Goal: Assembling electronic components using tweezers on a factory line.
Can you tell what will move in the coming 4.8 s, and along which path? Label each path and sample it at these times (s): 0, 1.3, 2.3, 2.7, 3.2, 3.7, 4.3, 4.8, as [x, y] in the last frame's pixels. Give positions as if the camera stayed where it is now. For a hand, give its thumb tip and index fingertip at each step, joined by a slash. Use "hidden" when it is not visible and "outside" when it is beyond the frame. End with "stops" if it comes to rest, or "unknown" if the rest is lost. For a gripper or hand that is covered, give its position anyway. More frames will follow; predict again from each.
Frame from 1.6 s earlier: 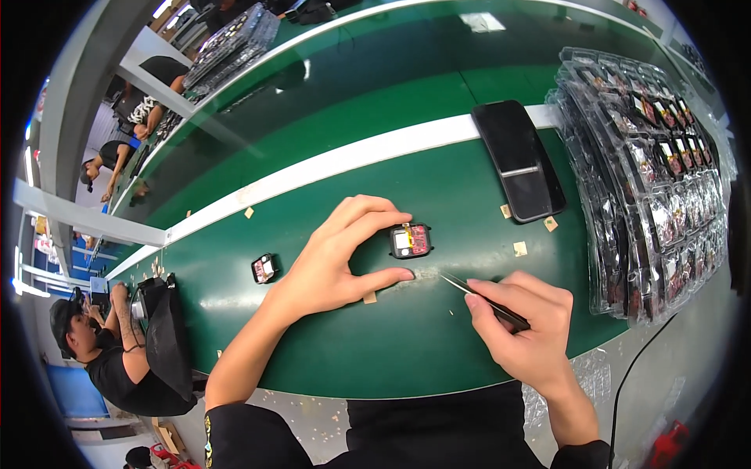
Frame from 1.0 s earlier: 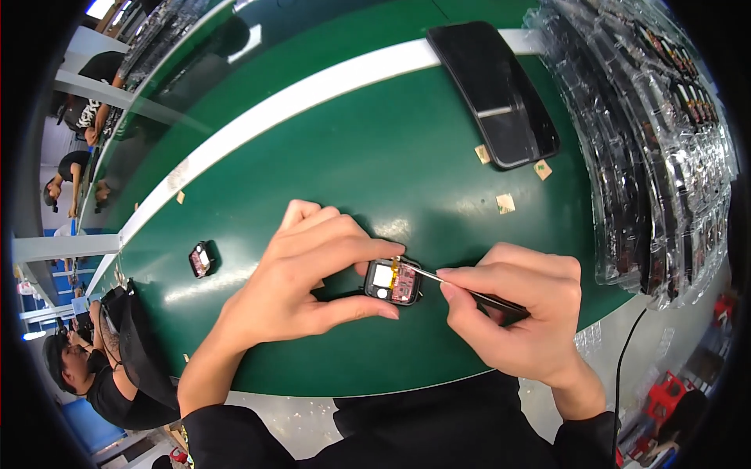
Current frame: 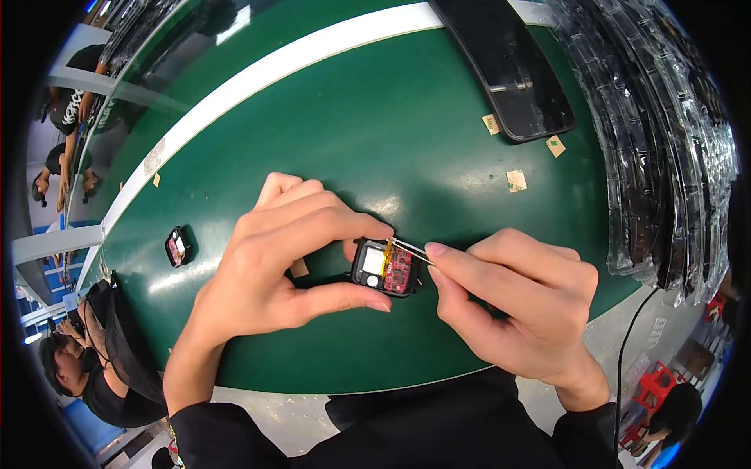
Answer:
metal tweezers with black grip: [437, 263] [441, 275] [445, 273] [441, 270] [439, 272] [438, 276] [432, 279] [427, 277]
open smartwatch case with red circuit board: [386, 266] [381, 279] [380, 274] [381, 271] [378, 273] stops
left hand: [379, 318]/[372, 233] [371, 329]/[373, 251] [374, 327]/[371, 246] [373, 325]/[369, 242] [371, 331]/[368, 243] [369, 333]/[368, 249] stops
right hand: [447, 272]/[442, 253] [449, 276]/[432, 261] [452, 276]/[435, 261] [456, 276]/[440, 254] [453, 274]/[441, 260] [451, 278]/[433, 266] [449, 279]/[429, 268] [443, 288]/[439, 276]

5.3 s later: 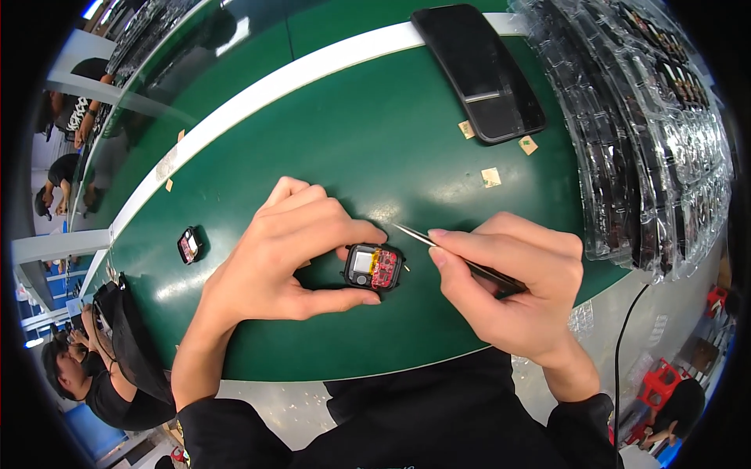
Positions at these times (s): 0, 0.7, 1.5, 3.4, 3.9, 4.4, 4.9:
metal tweezers with black grip: [460, 260] [442, 239] [419, 247] [427, 257] [406, 247] [396, 247] [403, 254]
open smartwatch case with red circuit board: [373, 266] [606, 14] [644, 13] stops
open smartwatch case with red circuit board: [190, 245] [190, 245] [190, 245] [363, 257] [359, 257] [357, 260] [353, 265]
left hand: [365, 297]/[373, 238] [616, 68]/outside outside [357, 297]/[358, 226] [356, 304]/[349, 226] [353, 306]/[346, 229] [347, 313]/[344, 236]
right hand: [445, 251]/[442, 234] [425, 245]/[422, 223] [419, 259]/[419, 250] [417, 258]/[409, 244] [422, 255]/[410, 234] [415, 254]/[399, 236] [422, 258]/[397, 243]

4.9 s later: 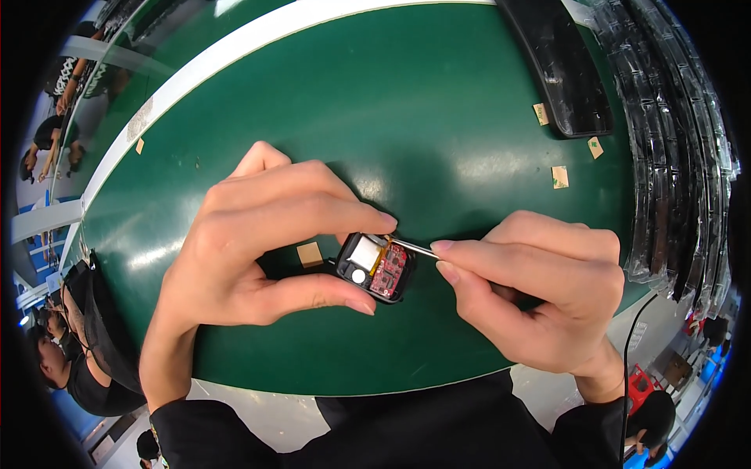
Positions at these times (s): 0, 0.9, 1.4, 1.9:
metal tweezers with black grip: [444, 258] [530, 228] [482, 183] [476, 164]
open smartwatch case with red circuit board: [375, 266] [356, 359] hidden hidden
left hand: [365, 328]/[365, 226] [404, 291]/[412, 231] [537, 172]/[566, 38] unknown
right hand: [464, 263]/[442, 245] [518, 228]/[524, 208] [467, 188]/[470, 161] [463, 186]/[482, 156]

